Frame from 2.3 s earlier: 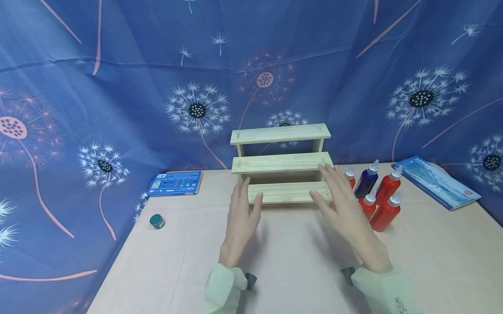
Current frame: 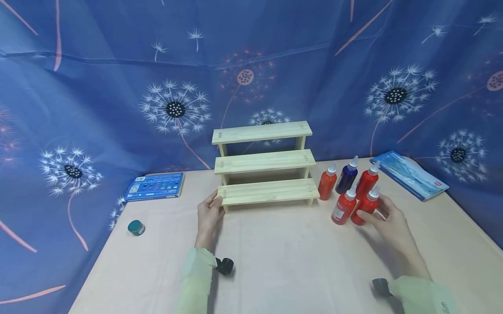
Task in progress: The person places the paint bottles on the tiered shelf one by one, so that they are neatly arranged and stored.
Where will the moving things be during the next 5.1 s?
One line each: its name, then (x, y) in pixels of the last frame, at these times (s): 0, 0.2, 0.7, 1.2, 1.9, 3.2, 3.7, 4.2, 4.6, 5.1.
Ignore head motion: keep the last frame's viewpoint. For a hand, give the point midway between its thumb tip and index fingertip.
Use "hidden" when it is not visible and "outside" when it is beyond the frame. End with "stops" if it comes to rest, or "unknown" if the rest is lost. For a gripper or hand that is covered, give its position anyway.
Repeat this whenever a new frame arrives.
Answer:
red paint bottle: (365, 208) (365, 207) (366, 207) (376, 205) (373, 203) (314, 193) (302, 175) (294, 163) (293, 154) (293, 145)
right hand: (375, 200) (373, 200) (369, 201) (381, 199) (375, 198) (317, 186) (304, 172) (296, 159) (295, 149) (296, 140)

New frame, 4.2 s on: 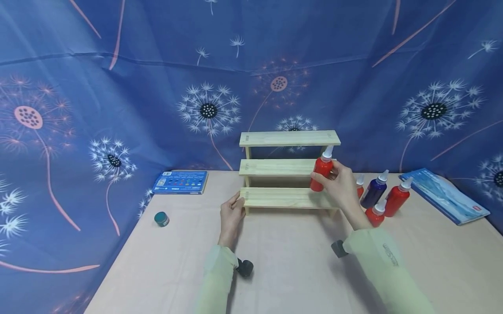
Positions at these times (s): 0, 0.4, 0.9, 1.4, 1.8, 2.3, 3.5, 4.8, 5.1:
red paint bottle: (321, 171) (321, 162) (321, 152) (318, 150) stops
right hand: (324, 167) (323, 156) (324, 147) (320, 146) (319, 147) (324, 145) (387, 174) (373, 215) (373, 217)

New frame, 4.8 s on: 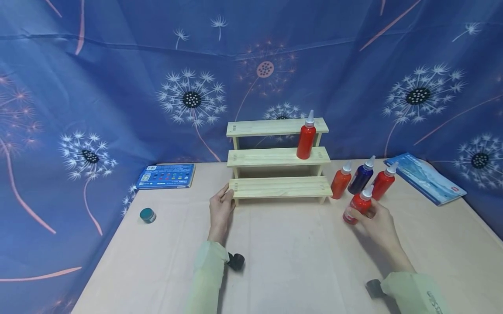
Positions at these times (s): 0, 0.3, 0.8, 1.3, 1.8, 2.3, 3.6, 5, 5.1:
red paint bottle with white label: (358, 207) (358, 207) (354, 205) (337, 196) (313, 184) (296, 168) (275, 145) stops
right hand: (361, 202) (360, 204) (357, 199) (340, 191) (314, 180) (296, 164) (275, 141) (284, 146) (286, 149)

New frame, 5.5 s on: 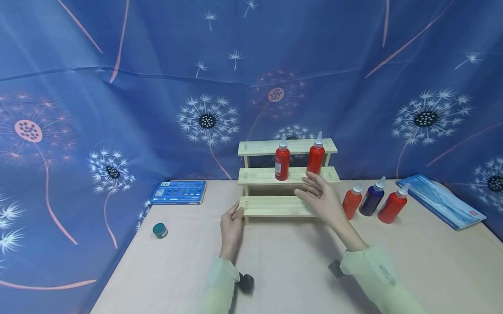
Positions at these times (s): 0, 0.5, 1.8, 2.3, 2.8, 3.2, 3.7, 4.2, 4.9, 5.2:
red paint bottle: (393, 205) (393, 205) (393, 205) (393, 204) (394, 207) (392, 210) (374, 210) (352, 206) (328, 194) (325, 193)
right hand: (307, 181) (329, 197) (408, 212) (407, 200) (401, 201) (398, 204) (378, 203) (353, 200) (330, 188) (327, 187)

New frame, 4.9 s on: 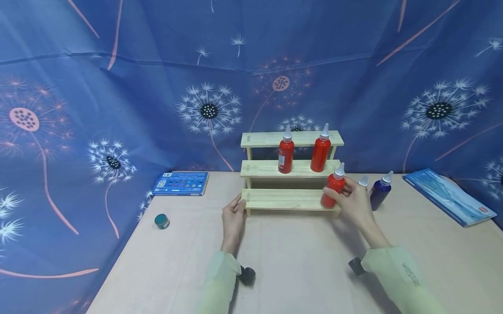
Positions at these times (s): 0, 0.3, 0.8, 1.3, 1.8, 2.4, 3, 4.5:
dark blue paint bottle: (380, 193) (380, 193) (380, 193) (380, 193) (380, 193) (380, 193) (380, 193) (385, 204)
right hand: (335, 183) (332, 182) (332, 182) (343, 176) (372, 169) (410, 173) (399, 184) (394, 197)

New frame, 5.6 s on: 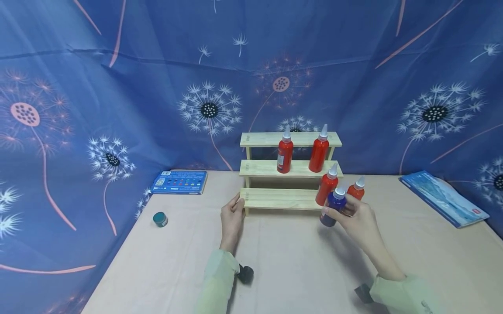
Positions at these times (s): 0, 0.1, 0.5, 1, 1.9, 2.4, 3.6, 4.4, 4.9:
dark blue paint bottle: (333, 207) (327, 204) (308, 194) (299, 190) stops
right hand: (335, 201) (328, 199) (309, 190) (301, 185) (303, 181) (317, 172) (376, 183) (356, 192) (361, 194)

